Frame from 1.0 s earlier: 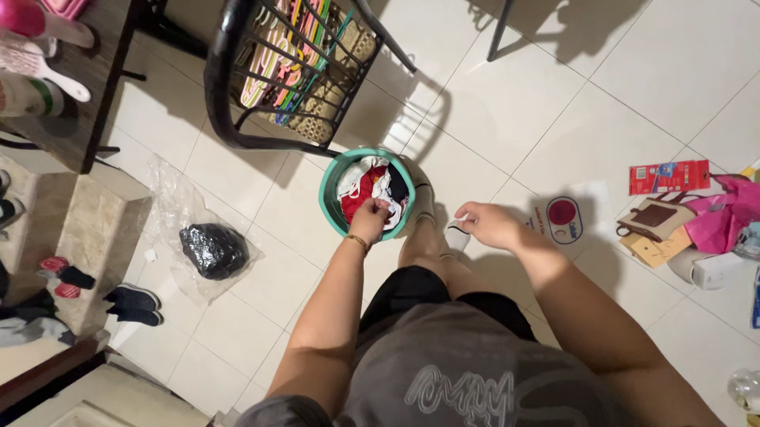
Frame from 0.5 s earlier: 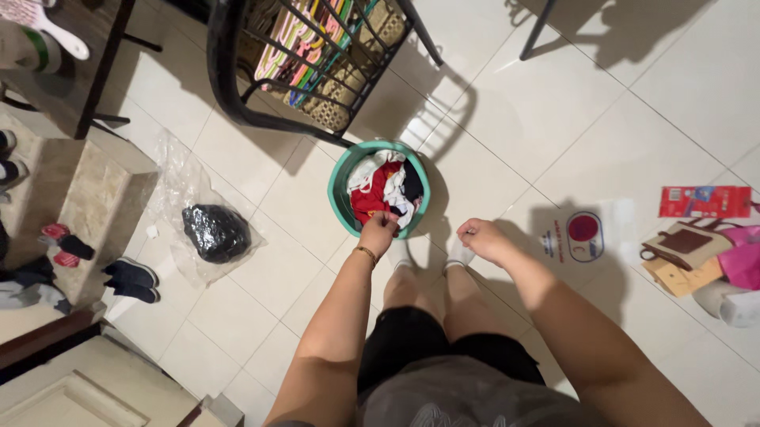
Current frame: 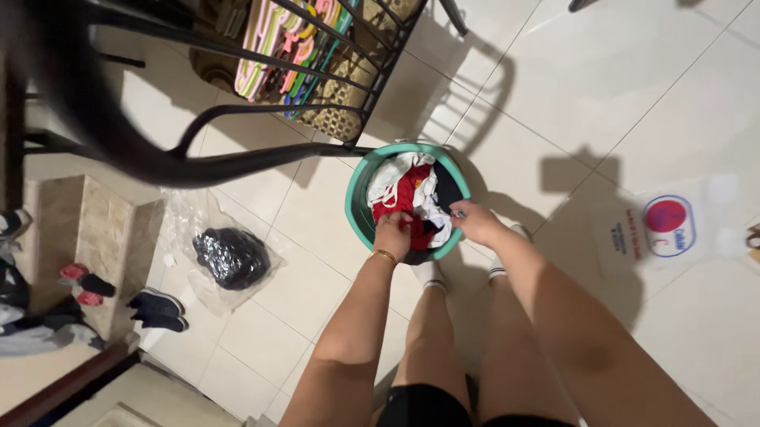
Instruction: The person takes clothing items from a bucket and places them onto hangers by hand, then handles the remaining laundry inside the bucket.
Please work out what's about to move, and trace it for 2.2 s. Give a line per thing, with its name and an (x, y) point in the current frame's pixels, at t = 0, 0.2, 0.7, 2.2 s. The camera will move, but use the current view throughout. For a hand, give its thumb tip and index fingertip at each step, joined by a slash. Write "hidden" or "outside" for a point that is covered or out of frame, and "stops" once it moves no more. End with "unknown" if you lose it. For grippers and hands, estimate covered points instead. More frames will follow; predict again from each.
black garment: (448, 189) (452, 191) (410, 204) (389, 207)
red and white garment: (403, 197) (410, 198) (396, 173) (399, 170)
teal garment: hidden hidden (459, 179) (435, 189)
pink patterned garment: hidden hidden (454, 207) (421, 233)
left hand: (407, 228)/(407, 221) (412, 227)/(416, 215) (396, 213)/(377, 198) (397, 230)/(369, 203)
right hand: (450, 220)/(452, 207) (436, 218)/(447, 195) (398, 252)/(390, 242) (428, 219)/(423, 210)

